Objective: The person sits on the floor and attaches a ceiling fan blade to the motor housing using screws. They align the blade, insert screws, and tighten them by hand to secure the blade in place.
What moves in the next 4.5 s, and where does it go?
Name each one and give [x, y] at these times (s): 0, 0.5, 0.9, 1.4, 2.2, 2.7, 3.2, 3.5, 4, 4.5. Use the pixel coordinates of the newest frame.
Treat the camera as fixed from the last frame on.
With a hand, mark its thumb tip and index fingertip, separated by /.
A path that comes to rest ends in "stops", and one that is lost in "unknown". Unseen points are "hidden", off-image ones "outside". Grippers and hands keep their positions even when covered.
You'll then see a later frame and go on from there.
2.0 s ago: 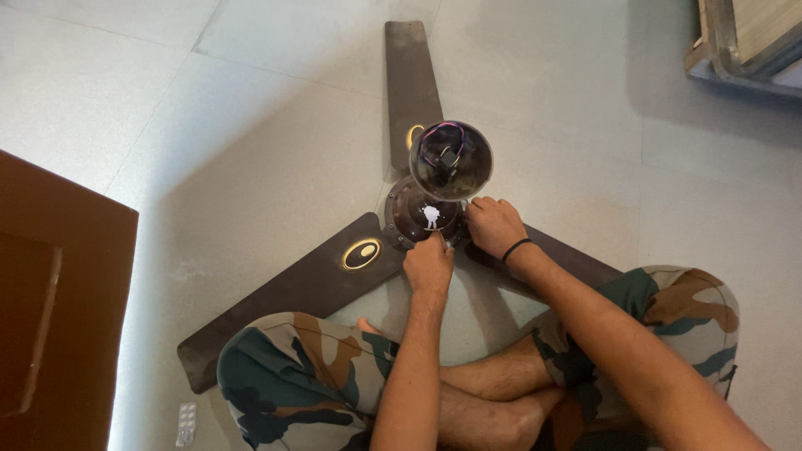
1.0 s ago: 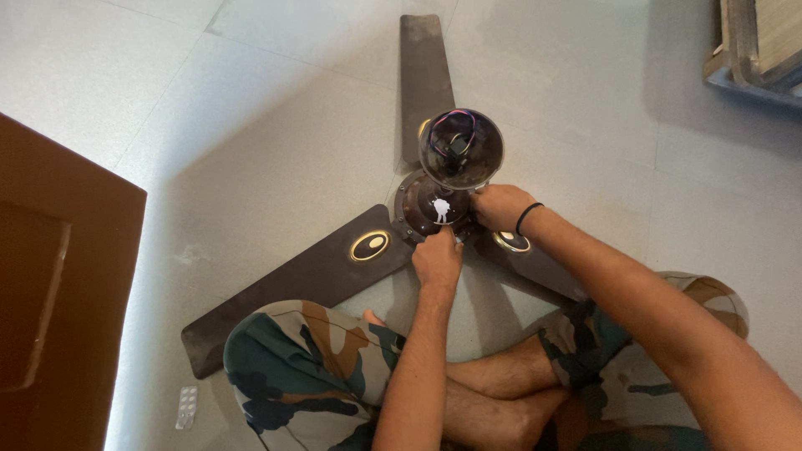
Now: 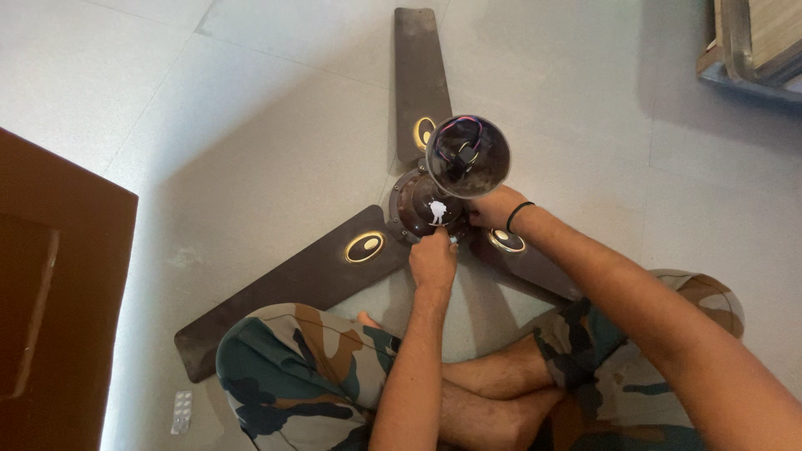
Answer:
small dark screw: [483, 184] [483, 184] [483, 184] [483, 184] [483, 184] [483, 184] [483, 184] [492, 181] [501, 182] [505, 172]
small metal screw: hidden hidden hidden [506, 200] hidden hidden hidden hidden hidden [487, 191]
left hand: [455, 245]/[442, 240] [456, 246]/[443, 238] [457, 245]/[445, 241] [456, 233]/[439, 238] [468, 220]/[426, 198] [459, 223]/[417, 202] [457, 224]/[414, 203] [458, 224]/[417, 208] [458, 224]/[414, 204] [460, 224]/[417, 200]
right hand: [474, 219]/[469, 207] [474, 217]/[471, 207] [481, 217]/[478, 214] [507, 202]/[506, 196] [483, 190]/[479, 186] [490, 196]/[487, 192] [492, 198]/[491, 192] [498, 186]/[492, 180] [499, 190]/[494, 185] [487, 195]/[490, 189]

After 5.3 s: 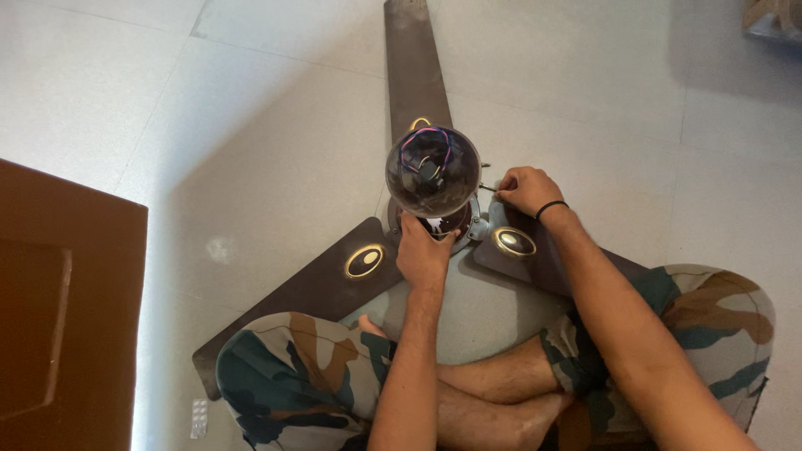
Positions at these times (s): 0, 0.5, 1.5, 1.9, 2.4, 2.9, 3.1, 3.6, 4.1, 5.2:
small metal screw: [484, 186] [482, 185] [489, 185] [482, 206] [483, 213] [481, 204] [483, 203] [478, 199] [480, 209] [481, 212]
left hand: [460, 232]/[411, 212] [461, 233]/[410, 211] [462, 231]/[408, 206] [461, 230]/[409, 205] [464, 230]/[413, 199] [467, 228]/[414, 198] [470, 230]/[417, 198] [468, 227]/[416, 199] [469, 230]/[418, 196] [460, 226]/[409, 194]
right hand: [498, 194]/[502, 191] [485, 176]/[476, 201] [495, 180]/[495, 179] [487, 211]/[485, 204] [490, 222]/[484, 219] [489, 217]/[489, 218] [491, 212]/[490, 214] [488, 217]/[492, 211] [486, 222]/[491, 216] [486, 220]/[485, 217]

